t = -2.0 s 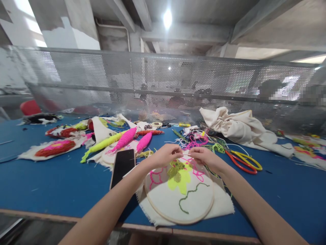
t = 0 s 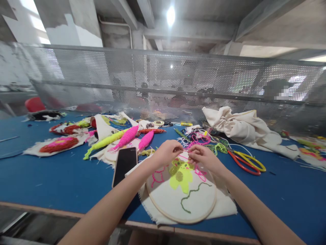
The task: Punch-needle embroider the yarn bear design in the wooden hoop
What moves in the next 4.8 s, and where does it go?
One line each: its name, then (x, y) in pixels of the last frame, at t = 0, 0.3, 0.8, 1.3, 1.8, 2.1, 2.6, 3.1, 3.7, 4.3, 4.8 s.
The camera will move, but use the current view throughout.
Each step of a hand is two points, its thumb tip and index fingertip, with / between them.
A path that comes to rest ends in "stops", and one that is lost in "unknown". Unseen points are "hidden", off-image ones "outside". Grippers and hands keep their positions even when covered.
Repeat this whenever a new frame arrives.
left hand: (182, 151)/(183, 154) (174, 149)/(176, 152) (179, 156)/(182, 158) (186, 160)/(182, 162) (176, 160)/(180, 162) (180, 158)/(182, 160) (181, 151)/(182, 154) (178, 154)/(183, 158) (181, 154)/(183, 157) (179, 152)/(184, 154) (180, 150)/(184, 153)
right hand: (188, 154)/(189, 153) (191, 153)/(193, 155) (189, 155)/(188, 157) (185, 160)/(185, 163) (185, 159)/(184, 161) (188, 155)/(186, 157) (190, 157)/(190, 160) (190, 155)/(189, 158) (188, 158)/(187, 161) (188, 157)/(188, 161) (190, 153)/(189, 156)

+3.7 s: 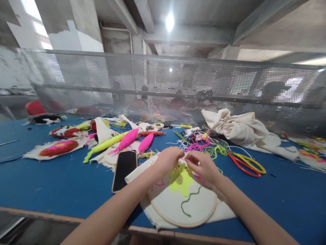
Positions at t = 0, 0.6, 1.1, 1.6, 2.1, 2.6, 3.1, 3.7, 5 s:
left hand: (181, 157)/(183, 159) (179, 154)/(184, 157) (180, 152)/(184, 155) (180, 154)/(184, 157) (179, 156)/(184, 158) (177, 155)/(184, 156) (180, 151)/(187, 153) (180, 154)/(186, 157) (182, 153)/(188, 156)
right hand: (188, 160)/(188, 164) (188, 160)/(188, 164) (190, 156)/(189, 159) (190, 155)/(189, 157) (188, 157)/(188, 160) (187, 159)/(187, 162) (190, 153)/(190, 155) (190, 155)/(188, 156) (187, 158)/(185, 159)

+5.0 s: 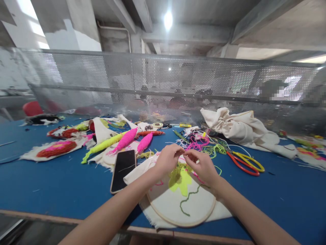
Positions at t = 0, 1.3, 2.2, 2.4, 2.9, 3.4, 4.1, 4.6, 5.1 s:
pink yarn strand: (182, 157) (183, 156) (186, 155) (188, 148) (200, 121) (195, 128) (194, 125) (196, 126) (217, 121)
thin wire needle threader: hidden hidden hidden hidden (193, 138) (192, 145) (193, 148) (194, 149) (210, 135)
left hand: (181, 152)/(186, 155) (181, 151)/(185, 154) (185, 150)/(190, 153) (192, 142)/(196, 144) (206, 98)/(209, 95) (200, 101)/(203, 96) (195, 100)/(197, 94) (197, 98)/(198, 96) (170, 150)/(168, 150)
right hand: (186, 157)/(184, 159) (186, 156)/(187, 159) (186, 156)/(187, 157) (184, 157)/(184, 158) (198, 143)/(192, 138) (192, 148)/(187, 146) (193, 151)/(192, 152) (195, 149)/(197, 152) (205, 141)/(204, 141)

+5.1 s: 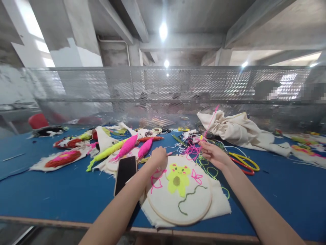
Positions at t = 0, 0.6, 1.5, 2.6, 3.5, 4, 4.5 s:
pink punch needle: (169, 154) (155, 132) (153, 130) (169, 138) (177, 141) (159, 133) (152, 134)
pink yarn strand: (209, 125) (171, 142) (171, 151) (181, 152) (186, 158) (175, 151) (175, 150)
thin wire needle threader: (203, 138) (181, 160) (184, 170) (185, 160) (185, 156) (186, 154) (206, 142)
left hand: (169, 155)/(167, 154) (155, 129)/(156, 130) (152, 128)/(155, 127) (174, 141)/(174, 141) (184, 147)/(182, 146) (167, 136)/(167, 138) (154, 132)/(155, 134)
right hand: (199, 144)/(199, 144) (186, 169)/(190, 170) (186, 172)/(189, 172) (185, 163)/(187, 163) (184, 156)/(184, 158) (186, 156)/(187, 157) (208, 144)/(209, 142)

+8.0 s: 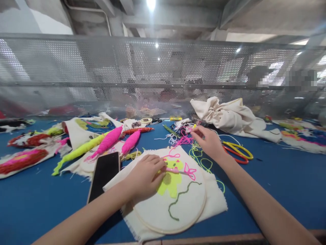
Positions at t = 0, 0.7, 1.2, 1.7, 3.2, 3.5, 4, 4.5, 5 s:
pink punch needle: (174, 171) (173, 171) (171, 166) (169, 167) (167, 157) (170, 159) (172, 161) (171, 161) (167, 156)
pink yarn strand: (181, 142) (174, 150) stops
thin wire needle threader: (193, 129) (185, 113) (190, 109) (185, 115) hidden hidden hidden hidden hidden
left hand: (164, 172)/(165, 173) (166, 171)/(164, 174) (162, 169)/(163, 170) (160, 169)/(163, 170) (159, 164)/(162, 164) (162, 165)/(164, 166) (166, 169)/(167, 170) (163, 168)/(164, 170) (159, 164)/(161, 165)
right hand: (191, 134)/(191, 136) (185, 150)/(186, 150) (184, 149)/(184, 149) (182, 153)/(182, 154) (178, 158)/(178, 157) (180, 154)/(181, 155) (182, 154)/(184, 156) (182, 154)/(183, 156) (179, 155)/(178, 151)

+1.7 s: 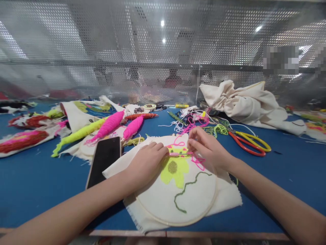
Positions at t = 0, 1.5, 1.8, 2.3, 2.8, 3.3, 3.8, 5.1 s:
pink punch needle: (175, 154) (173, 144) (176, 146) (178, 148) (177, 148) (172, 143) (169, 140) (161, 134)
left hand: (165, 157)/(167, 157) (164, 151)/(167, 151) (167, 152)/(169, 154) (171, 157)/(172, 158) (168, 156)/(169, 158) (163, 151)/(166, 153) (167, 149)/(165, 149) (162, 140)/(158, 143)
right hand: (190, 140)/(190, 141) (185, 145)/(186, 145) (189, 141)/(189, 143) (192, 141)/(193, 143) (192, 141)/(192, 144) (188, 142)/(186, 137) (191, 138)/(189, 138) (245, 128)/(260, 130)

